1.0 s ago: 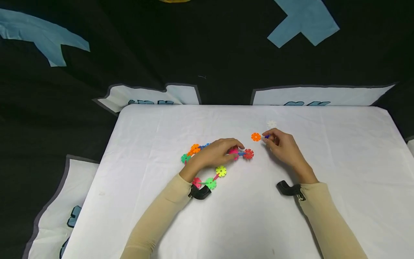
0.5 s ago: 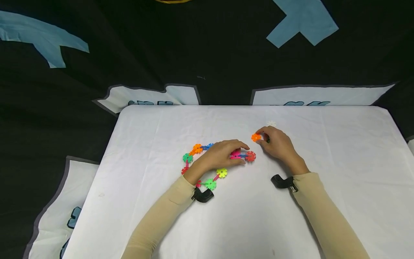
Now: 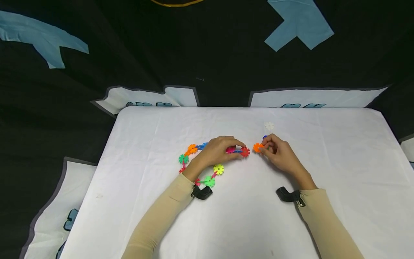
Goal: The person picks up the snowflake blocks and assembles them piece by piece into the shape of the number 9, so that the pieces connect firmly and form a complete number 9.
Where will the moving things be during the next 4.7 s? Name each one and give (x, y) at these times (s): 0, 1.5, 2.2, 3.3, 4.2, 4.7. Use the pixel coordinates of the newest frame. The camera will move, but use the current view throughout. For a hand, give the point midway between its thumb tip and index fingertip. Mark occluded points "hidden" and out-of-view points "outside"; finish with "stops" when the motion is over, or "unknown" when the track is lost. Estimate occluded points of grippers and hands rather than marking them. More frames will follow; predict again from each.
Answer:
orange snowflake block: (258, 148) (249, 157) (249, 154) (247, 155) stops
green snowflake block: hidden (270, 146) (270, 145) (255, 158) (252, 157) (250, 159)
right hand: (256, 148) (246, 161) (266, 145) (251, 154) stops

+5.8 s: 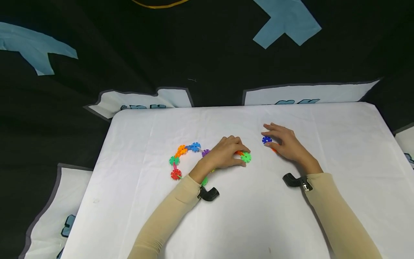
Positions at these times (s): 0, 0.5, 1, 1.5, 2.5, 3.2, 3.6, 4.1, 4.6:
dark blue snowflake block: (267, 140) (268, 150) (255, 156) (253, 156) stops
orange snowflake block: (275, 150) (275, 150) (275, 150) (275, 150) (275, 150) (281, 155) (271, 160) (257, 161) (257, 160)
right hand: (258, 140) (266, 150) (253, 158) (251, 161) (246, 163) (276, 156) (267, 158) (254, 160) (252, 161)

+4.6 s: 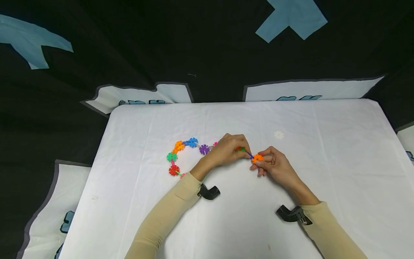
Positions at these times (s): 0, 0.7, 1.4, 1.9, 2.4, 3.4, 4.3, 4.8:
white snowflake block: (279, 135) (279, 135) (280, 136) (275, 158) (263, 169) stops
left hand: (245, 156) (245, 157) (248, 163) stops
right hand: (251, 158) (254, 159) (273, 138) (269, 158) (258, 170) (260, 168) (257, 173) (256, 172)

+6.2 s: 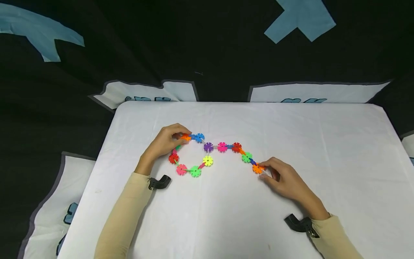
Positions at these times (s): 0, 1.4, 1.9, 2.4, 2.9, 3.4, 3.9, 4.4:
multicolored snowflake block ring with tail: (208, 147) (226, 142) (235, 140) (246, 142) (247, 143) (250, 144) stops
orange snowflake block: (242, 152) (249, 167) (248, 170) (246, 174) (246, 176) (247, 176) (244, 176) (243, 176)
green snowflake block: (246, 158) (249, 175) (244, 179) (241, 180) (240, 181) (241, 181) (236, 179) (237, 180)
dark blue snowflake block: (252, 162) (251, 183) (242, 185) (236, 186) (235, 186) (234, 185) (230, 182) (230, 184)
orange snowflake block: (258, 168) (252, 191) (238, 192) (230, 192) (230, 192) (228, 189) (223, 185) (223, 188)
white snowflake block: hidden (254, 201) (234, 201) (223, 199) (223, 200) (220, 194) (214, 188) (215, 192)
left hand: (185, 138) (193, 136) (206, 130) (216, 130) (219, 178) (220, 192) (215, 185) (215, 190)
right hand: (254, 173) (244, 188) (232, 189) (234, 176) (246, 136) (247, 139) stops

